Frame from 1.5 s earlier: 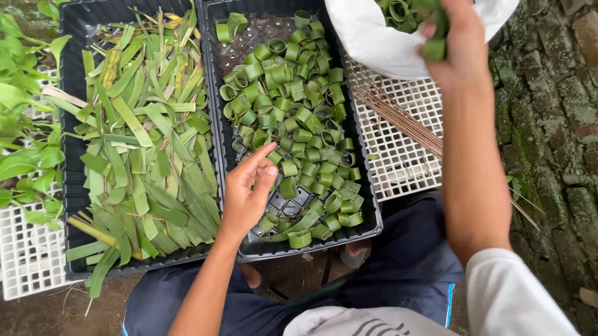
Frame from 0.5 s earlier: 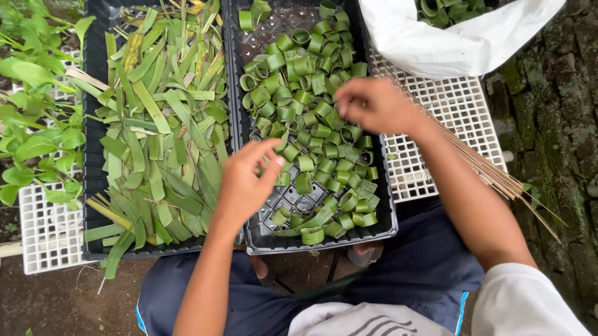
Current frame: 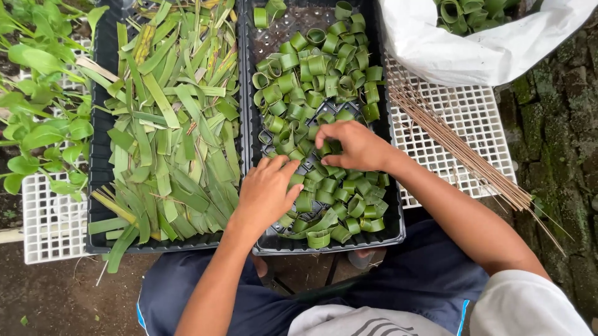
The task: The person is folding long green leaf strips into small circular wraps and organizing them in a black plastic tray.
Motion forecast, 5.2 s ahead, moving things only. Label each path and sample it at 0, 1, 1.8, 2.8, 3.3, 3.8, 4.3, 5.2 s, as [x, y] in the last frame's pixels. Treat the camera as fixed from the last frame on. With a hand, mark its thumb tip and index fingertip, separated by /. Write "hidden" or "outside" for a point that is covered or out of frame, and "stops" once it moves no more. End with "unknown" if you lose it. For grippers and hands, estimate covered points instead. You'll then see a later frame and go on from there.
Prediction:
bunch of green leaf rings: hidden [293, 156] [280, 157] [289, 153] [287, 158] [284, 154] [290, 150] [276, 142]
left hand: [298, 186]/[297, 164] [288, 165]/[299, 150] [293, 162]/[286, 147] [294, 163]/[292, 140] [288, 168]/[296, 146] [287, 162]/[293, 142] [284, 155]/[293, 140] [290, 154]/[278, 133]
right hand: [323, 162]/[319, 147] [316, 142]/[310, 131] [322, 146]/[313, 148] [289, 87]/[292, 77] [283, 58]/[285, 65] [270, 62]/[271, 70] [311, 154]/[307, 152] [300, 33]/[311, 22]

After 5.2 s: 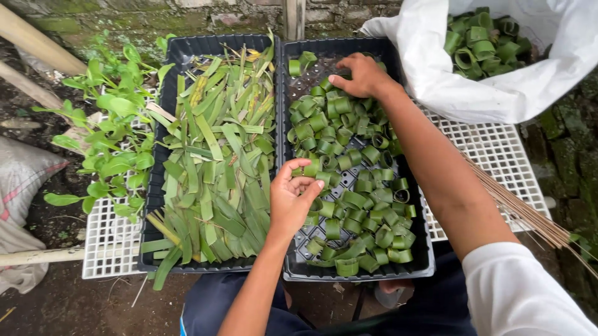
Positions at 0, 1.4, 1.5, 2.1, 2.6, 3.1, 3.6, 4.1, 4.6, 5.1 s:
bunch of green leaf rings: [309, 171] [299, 165] [301, 164] [311, 166] [308, 168] [309, 174] [318, 176] [315, 174] [317, 174] [322, 175]
wide green leaf ring: hidden hidden hidden hidden hidden hidden hidden [378, 150] [365, 156] [346, 186]
left hand: [321, 182]/[311, 164] [308, 179]/[299, 157] [311, 180]/[302, 157] [318, 183]/[311, 159] [316, 183]/[306, 161] [308, 183]/[304, 160] [315, 186]/[313, 161] [312, 184]/[310, 160] [313, 184]/[310, 161] [325, 188]/[318, 165]
right hand: [329, 79]/[339, 70] [329, 122]/[325, 112] [336, 130]/[334, 124] [386, 141]/[379, 124] [381, 166]/[388, 166] [373, 152]/[371, 147] [353, 146]/[350, 125] [386, 150]/[362, 143] [376, 159]/[361, 148] [353, 185]/[338, 173]

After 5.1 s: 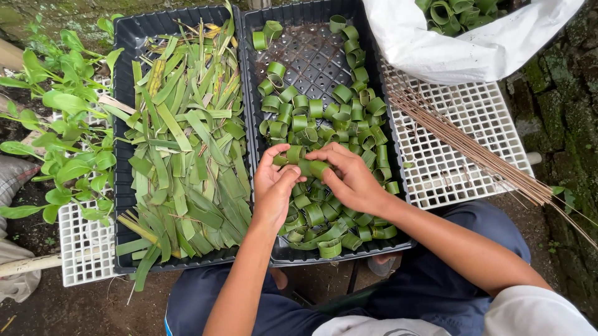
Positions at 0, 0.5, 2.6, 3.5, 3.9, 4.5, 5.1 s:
wide green leaf ring: [319, 169] [342, 173] hidden hidden hidden hidden hidden
left hand: [299, 172]/[289, 148] [298, 167]/[291, 147] [341, 226]/[340, 230] [299, 169]/[304, 160] [309, 191]/[310, 177] [294, 173]/[296, 158] [282, 177]/[287, 153]
right hand: [326, 167]/[310, 156] [327, 168]/[317, 156] [413, 29]/[410, 17] [441, 52]/[433, 33] [329, 187]/[315, 165] [360, 138]/[352, 129] [356, 138]/[341, 129]

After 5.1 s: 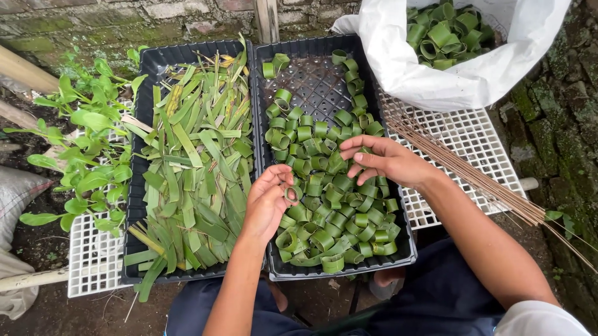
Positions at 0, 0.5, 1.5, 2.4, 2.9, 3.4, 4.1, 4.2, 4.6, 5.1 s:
green leaf ring: hidden hidden hidden [313, 191] [300, 212] [312, 194] [298, 194] [299, 199] [314, 206] [327, 182]
left hand: [285, 193]/[290, 169] [296, 186]/[289, 169] [300, 197]/[303, 196] [308, 191]/[311, 188] [288, 210]/[297, 205] [305, 191]/[312, 188] [288, 192]/[295, 186] [289, 196]/[298, 185] [317, 199]/[318, 193] [272, 178]/[274, 168]
right hand: [354, 157]/[341, 149] [337, 183]/[326, 161] [356, 146]/[362, 156] [316, 203]/[317, 191] [324, 186]/[323, 186] [316, 197]/[310, 185] [332, 174]/[330, 164] [329, 181]/[326, 171] [320, 216]/[309, 191] [332, 198]/[322, 173]

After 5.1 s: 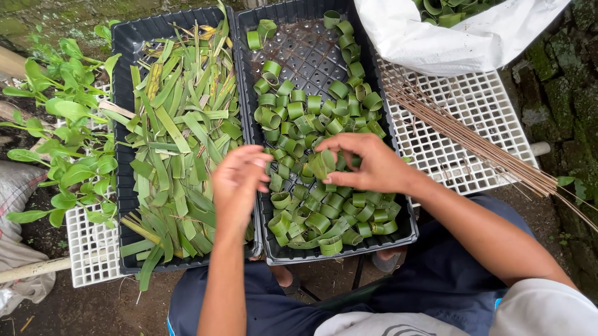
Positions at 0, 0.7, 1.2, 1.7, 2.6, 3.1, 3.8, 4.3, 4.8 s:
wide green leaf ring: hidden hidden hidden hidden hidden hidden hidden [338, 141] [316, 166]
left hand: [262, 163]/[264, 151] [288, 179]/[279, 175] [292, 170]/[282, 175] [275, 180]/[285, 176] [294, 180]/[306, 172] [291, 176]/[301, 175] [294, 171]/[301, 163] [300, 166]/[302, 156] [314, 173]/[315, 176]
right hand: [328, 181]/[316, 155] [333, 178]/[326, 160] [338, 159]/[332, 145] [368, 124]/[365, 113] [321, 175]/[309, 152] [343, 142]/[332, 124] [337, 141]/[333, 128] [335, 138]/[332, 139] [320, 157]/[312, 155]

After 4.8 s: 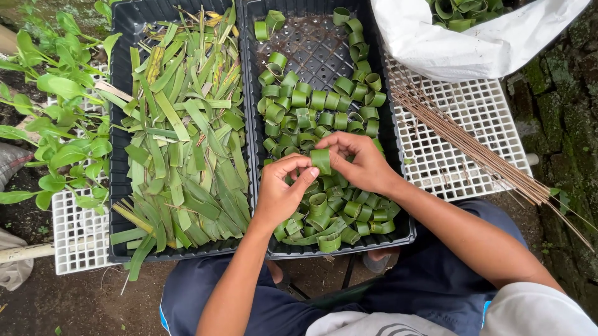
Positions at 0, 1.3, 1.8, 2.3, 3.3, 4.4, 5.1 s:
bunch of green leaf rings: hidden hidden hidden hidden [313, 158] [281, 144] [310, 155]
green leaf ring: hidden hidden hidden hidden [335, 174] [327, 163] [326, 144]
left hand: [318, 168]/[319, 171] [292, 151]/[291, 144] [290, 152]/[290, 144] [293, 152]/[293, 142] [313, 164]/[304, 160] [290, 152]/[290, 147] [309, 162]/[307, 178]
right hand: [324, 152]/[317, 150] outside [332, 117]/[319, 97] [330, 119]/[325, 105] [328, 153]/[309, 151] [331, 160]/[318, 138] [324, 149]/[313, 127]

